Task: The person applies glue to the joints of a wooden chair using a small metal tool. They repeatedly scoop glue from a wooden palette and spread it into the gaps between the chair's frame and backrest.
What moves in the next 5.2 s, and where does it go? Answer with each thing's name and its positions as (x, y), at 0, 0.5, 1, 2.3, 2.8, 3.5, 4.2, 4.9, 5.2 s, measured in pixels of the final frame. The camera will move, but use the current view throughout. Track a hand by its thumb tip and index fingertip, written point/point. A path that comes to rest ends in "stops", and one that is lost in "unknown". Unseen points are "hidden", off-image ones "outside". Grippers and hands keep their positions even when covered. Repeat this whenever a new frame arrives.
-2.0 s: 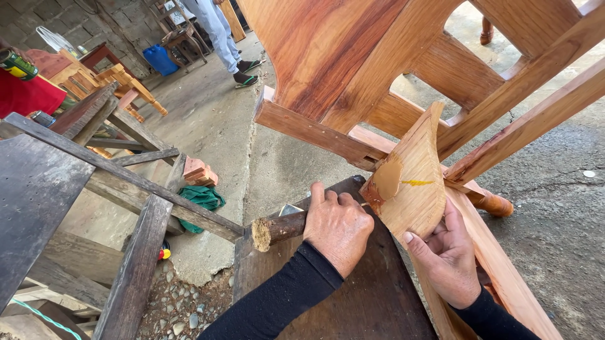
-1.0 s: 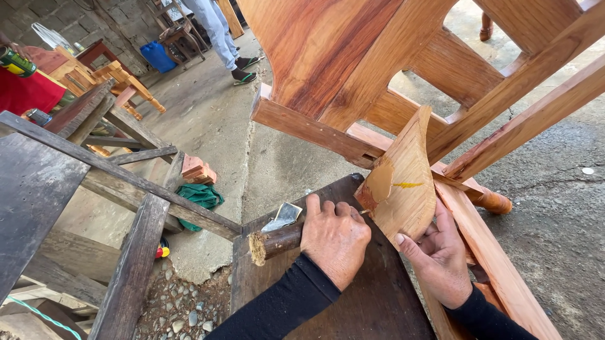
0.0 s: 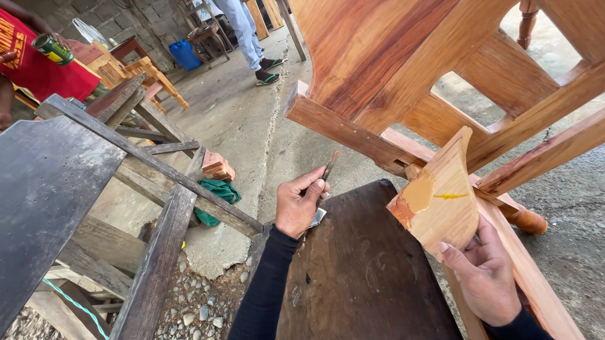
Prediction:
wooden-handled metal chisel: (312, 192) (309, 168) (312, 160) (310, 158) (309, 159) (307, 165) (296, 161) (277, 142) (275, 140)
curved wooden glue palette: (441, 196) (435, 195) (434, 196) (432, 196) (431, 197) (432, 195) (429, 196) stops
left hand: (322, 182)/(325, 167) (320, 164)/(326, 144) (321, 157)/(327, 137) (318, 152)/(324, 134) (317, 155)/(324, 133) (315, 158)/(320, 139) (306, 158)/(319, 136) (301, 141)/(315, 125) (298, 141)/(314, 125)
right hand: (443, 247)/(462, 206) (440, 244)/(457, 206) (437, 247)/(457, 208) (436, 248)/(456, 205) (436, 248)/(456, 203) (438, 245)/(455, 202) (437, 246)/(451, 204) stops

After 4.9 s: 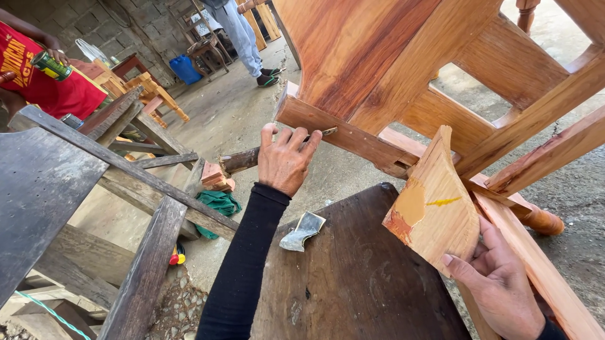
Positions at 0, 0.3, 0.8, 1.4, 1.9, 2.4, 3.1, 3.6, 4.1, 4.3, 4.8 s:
wooden-handled metal chisel: (279, 149) (276, 147) (275, 146) (270, 139) (267, 157) (278, 173) (281, 174) (281, 179) (279, 181) (260, 182) (257, 173)
curved wooden glue palette: (436, 202) (435, 203) (434, 203) (432, 203) (432, 204) (429, 206) (425, 206) stops
left hand: (303, 148)/(317, 132) (300, 148)/(316, 131) (299, 149)/(315, 129) (295, 146)/(312, 127) (301, 151)/(308, 133) (314, 158)/(313, 139) (316, 158)/(314, 142) (316, 159)/(313, 152) (313, 160)/(309, 152) (294, 158)/(290, 143) (293, 151)/(288, 139)
right hand: (447, 258)/(460, 211) (445, 259)/(463, 214) (445, 259)/(462, 214) (444, 261)/(458, 213) (443, 261)/(457, 214) (440, 261)/(454, 213) (436, 261)/(449, 214) (434, 261)/(445, 214) stops

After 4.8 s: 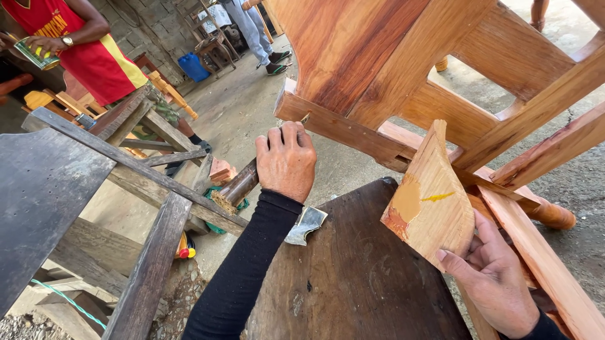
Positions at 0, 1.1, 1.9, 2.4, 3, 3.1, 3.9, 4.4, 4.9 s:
wooden-handled metal chisel: (262, 162) (256, 157) (249, 154) (295, 181) (307, 186) (308, 186) (314, 184) (318, 183) (319, 178)
left hand: (299, 140)/(293, 127) (296, 136)/(292, 125) (291, 131)/(287, 122) (312, 176)/(321, 149) (316, 178)/(324, 156) (317, 177)/(325, 155) (326, 176)/(327, 159) (329, 174)/(330, 160) (329, 167)/(331, 154)

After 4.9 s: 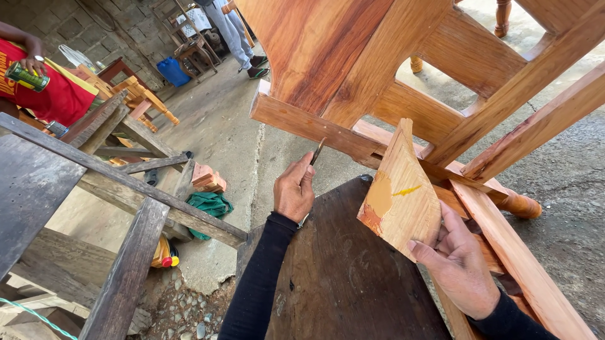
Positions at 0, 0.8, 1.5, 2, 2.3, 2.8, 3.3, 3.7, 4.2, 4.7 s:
wooden-handled metal chisel: (302, 178) (300, 169) (301, 167) (299, 166) (298, 167) (293, 180) (285, 189) (286, 185) stops
curved wooden glue palette: (402, 192) (401, 192) (398, 192) (400, 193) (402, 193) (400, 198) (399, 200) (400, 200) (395, 201) (394, 203)
left hand: (311, 167)/(312, 154) (308, 163)/(311, 142) (307, 162)/(311, 141) (305, 162)/(309, 140) (305, 163)/(311, 141) (299, 175)/(305, 152) (311, 172)/(309, 152) (314, 166)/(310, 149) (316, 166)/(312, 158) (315, 165)/(310, 160)
right hand: (412, 243)/(424, 198) (411, 243)/(424, 198) (409, 244)/(422, 200) (411, 247)/(424, 202) (412, 247)/(425, 200) (411, 251)/(421, 205) (409, 250)/(420, 205) (408, 251)/(419, 207) (403, 252)/(414, 208) (401, 253)/(412, 209)

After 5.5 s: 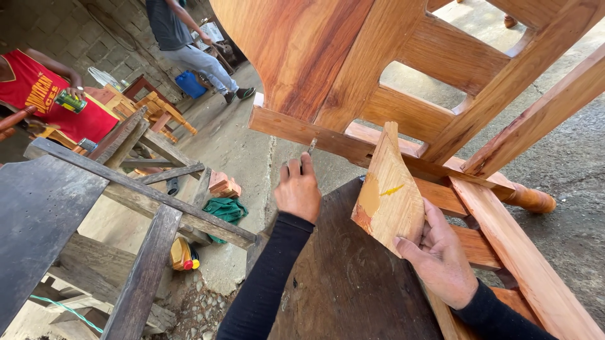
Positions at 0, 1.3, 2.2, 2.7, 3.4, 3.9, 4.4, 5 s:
wooden-handled metal chisel: (293, 187) (333, 187) (308, 181) (303, 184) (311, 176) (313, 173) (313, 172) (306, 174)
left hand: (307, 175)/(303, 154) (331, 160)/(320, 148) (320, 172)/(316, 148) (318, 181)/(320, 153) (314, 171)/(320, 153) (316, 168)/(319, 149) stops

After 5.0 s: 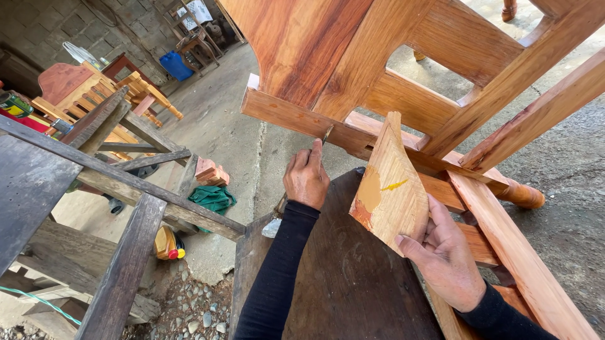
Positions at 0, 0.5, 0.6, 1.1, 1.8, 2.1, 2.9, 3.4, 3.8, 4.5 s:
wooden-handled metal chisel: (306, 167) (304, 164) (304, 164) (300, 174) (300, 243) (303, 241) (303, 242) (291, 199) (304, 172) (306, 166)
left hand: (316, 164)/(318, 140) (315, 164)/(320, 138) (314, 162)/(320, 138) (311, 168)/(318, 145) (338, 241)/(342, 218) (343, 237)/(344, 216) (345, 239)/(344, 223) (307, 191)/(322, 166) (312, 172)/(321, 147) (311, 166)/(323, 141)
right hand: (399, 238)/(410, 194) (401, 240)/(413, 195) (401, 240)/(413, 194) (400, 239)/(413, 194) (404, 235)/(420, 189) (405, 235)/(420, 190) (404, 235)/(420, 188) (404, 235)/(420, 190) (404, 239)/(418, 194) (424, 241)/(422, 200)

